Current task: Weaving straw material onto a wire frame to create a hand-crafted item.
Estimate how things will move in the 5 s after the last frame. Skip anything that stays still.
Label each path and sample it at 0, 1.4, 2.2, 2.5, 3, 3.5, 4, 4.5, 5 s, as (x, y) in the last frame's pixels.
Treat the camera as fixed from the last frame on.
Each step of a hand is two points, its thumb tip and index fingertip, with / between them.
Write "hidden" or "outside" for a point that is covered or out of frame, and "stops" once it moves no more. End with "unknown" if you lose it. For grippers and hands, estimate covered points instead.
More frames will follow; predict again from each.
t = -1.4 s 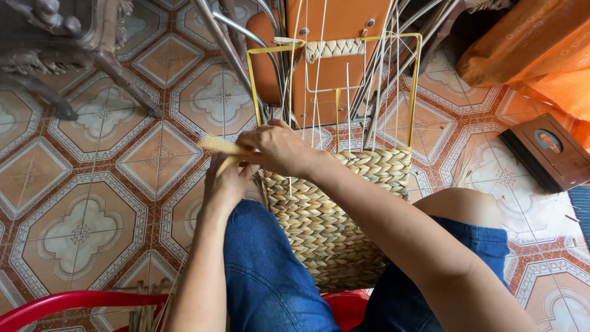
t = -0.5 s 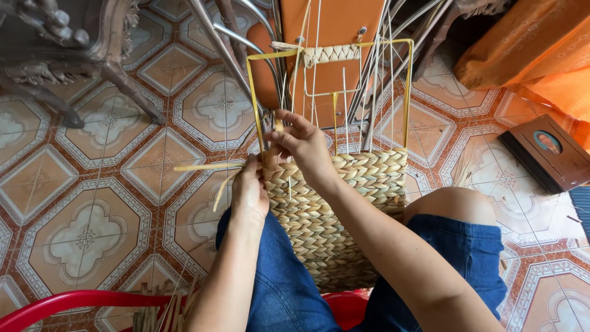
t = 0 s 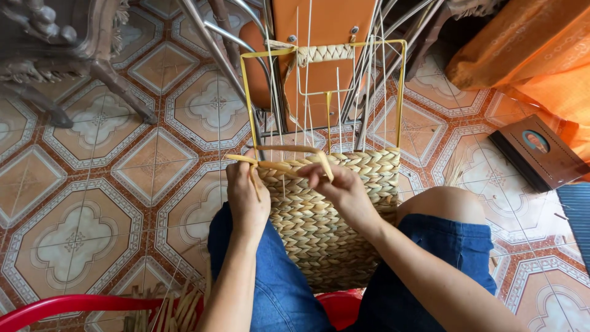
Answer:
long dried straw strand: (295, 148) (314, 248) (357, 249) (349, 130) (330, 111) (334, 114) (358, 159) (379, 149) (366, 148)
left hand: (253, 167)/(250, 152) (263, 152)/(267, 153) (263, 155)/(264, 155) (274, 158)/(272, 155) (269, 151)/(273, 149) (277, 162)/(280, 158) (285, 167)/(291, 159) (280, 153)/(280, 154) (282, 151)/(273, 137)
right hand: (317, 184)/(310, 184) (274, 171)/(270, 161) (302, 178)/(292, 172) (301, 147)/(292, 131) (309, 127)/(307, 131) (321, 139)/(323, 103) (328, 163)/(323, 158) (420, 147)/(427, 144) (293, 187)/(315, 166)

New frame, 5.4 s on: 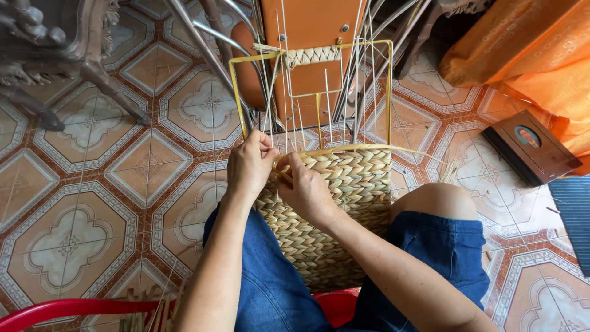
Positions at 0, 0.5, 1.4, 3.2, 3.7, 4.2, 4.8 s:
long dried straw strand: (360, 147) (360, 158) (368, 201) (323, 186) (322, 184) (321, 185) (329, 185)
left hand: (276, 150)/(268, 145) (283, 164)/(286, 158) (280, 158)/(282, 156) unknown
right hand: (281, 183)/(285, 165) (300, 150)/(299, 143) (284, 172)/(287, 165) (307, 165)/(298, 157) (307, 164)/(298, 155) (305, 164)/(296, 156) (314, 154)/(305, 148)

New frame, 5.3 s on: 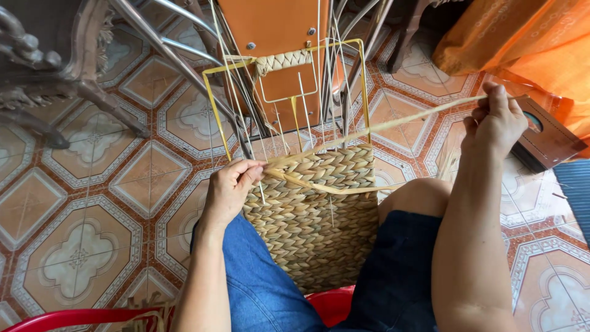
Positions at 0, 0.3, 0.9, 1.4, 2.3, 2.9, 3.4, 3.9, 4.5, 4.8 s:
long dried straw strand: (324, 189) (329, 188) (322, 189) (314, 186) (310, 190) (331, 162) (322, 120) (346, 155) (335, 157) (360, 161)
long dried straw strand: (378, 127) (325, 153) (328, 140) (358, 166) (353, 168) (367, 168) (368, 153) (371, 177) (366, 178) (342, 171)
left hand: (262, 171)/(265, 165) (267, 167)/(266, 163) (268, 167)/(264, 161) (277, 166)/(277, 165) (268, 172)/(263, 168) (277, 166)/(276, 159) (271, 162)/(270, 160) (280, 162)/(281, 159) (268, 150)/(265, 148) (281, 157)/(279, 150)
right hand: (495, 83)/(487, 87) (374, 125)/(381, 108) (332, 148)/(339, 144) (293, 169)/(293, 152) (275, 165)/(276, 155) (296, 165)/(304, 163) (286, 149)/(284, 125) (312, 150)/(303, 149) (305, 166)/(315, 152) (302, 163)/(304, 156)

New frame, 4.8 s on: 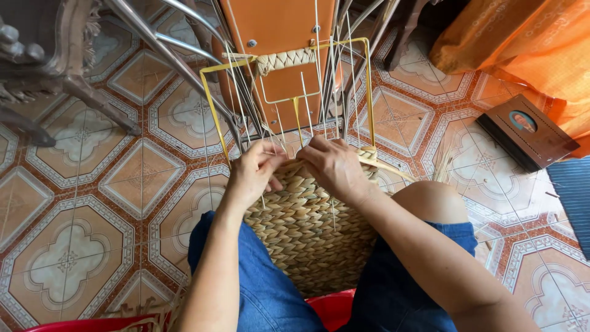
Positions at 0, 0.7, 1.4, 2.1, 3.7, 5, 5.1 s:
long dried straw strand: (341, 171) (346, 136) (341, 150) (324, 201) (321, 194) (336, 196) (336, 195)
long dried straw strand: hidden hidden hidden hidden (140, 310) (404, 172) (399, 170)
left hand: (279, 156)/(276, 149) (280, 160)/(278, 155) (280, 161)/(279, 157) (291, 161)/(295, 158) (141, 322)/(137, 322) (289, 156)/(285, 153) (290, 156)/(286, 152)
right hand: (300, 162)/(302, 155) (291, 157)/(291, 140) (284, 163)/(290, 147) (300, 165)/(301, 148) (307, 158)/(304, 156) (352, 140)/(350, 131) (325, 151)/(321, 143)

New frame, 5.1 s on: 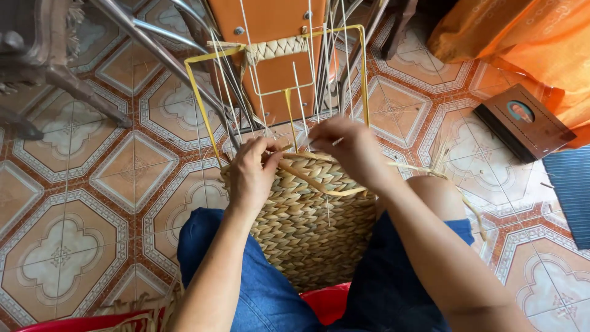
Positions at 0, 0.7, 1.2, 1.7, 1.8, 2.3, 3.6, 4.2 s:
long dried straw strand: (327, 192) (326, 173) (353, 140) (338, 126) (300, 127) (273, 118) hidden hidden
long dried straw strand: (392, 165) (364, 163) (390, 150) (370, 168) (370, 169) (376, 177) (338, 158) (342, 154)
left hand: (279, 152)/(275, 148) (274, 154)/(272, 150) (293, 156)/(292, 153) (288, 149)/(284, 152) (287, 145)/(284, 148) (292, 148)/(293, 146) (293, 150)/(295, 150) (303, 147)/(304, 142)
right hand: (316, 146)/(312, 138) (280, 161)/(287, 152) (310, 142)/(311, 133) (295, 145)/(290, 136) (302, 140)/(296, 133) (308, 134)/(301, 108) (323, 131)/(320, 122) (369, 154)/(370, 136)

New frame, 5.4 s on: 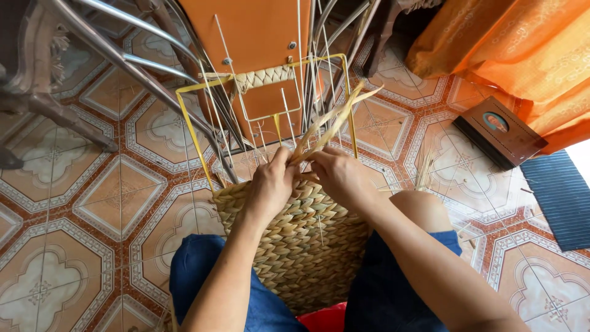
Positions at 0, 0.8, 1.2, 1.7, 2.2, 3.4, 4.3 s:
long dried straw strand: (336, 124) (358, 153) (374, 141) (335, 155) hidden (331, 165) hidden
left hand: (294, 164)/(291, 163) (294, 158)/(291, 157) (299, 161)/(301, 157) (295, 157)/(295, 156) (302, 164)/(299, 163) (304, 159)/(299, 142) (311, 160)/(309, 159)
right hand: (308, 167)/(307, 162) (339, 157)/(330, 159) (337, 144)/(338, 113) (332, 172)/(346, 160) (318, 156)/(316, 149) (334, 178)/(342, 169) (325, 155)/(321, 142)

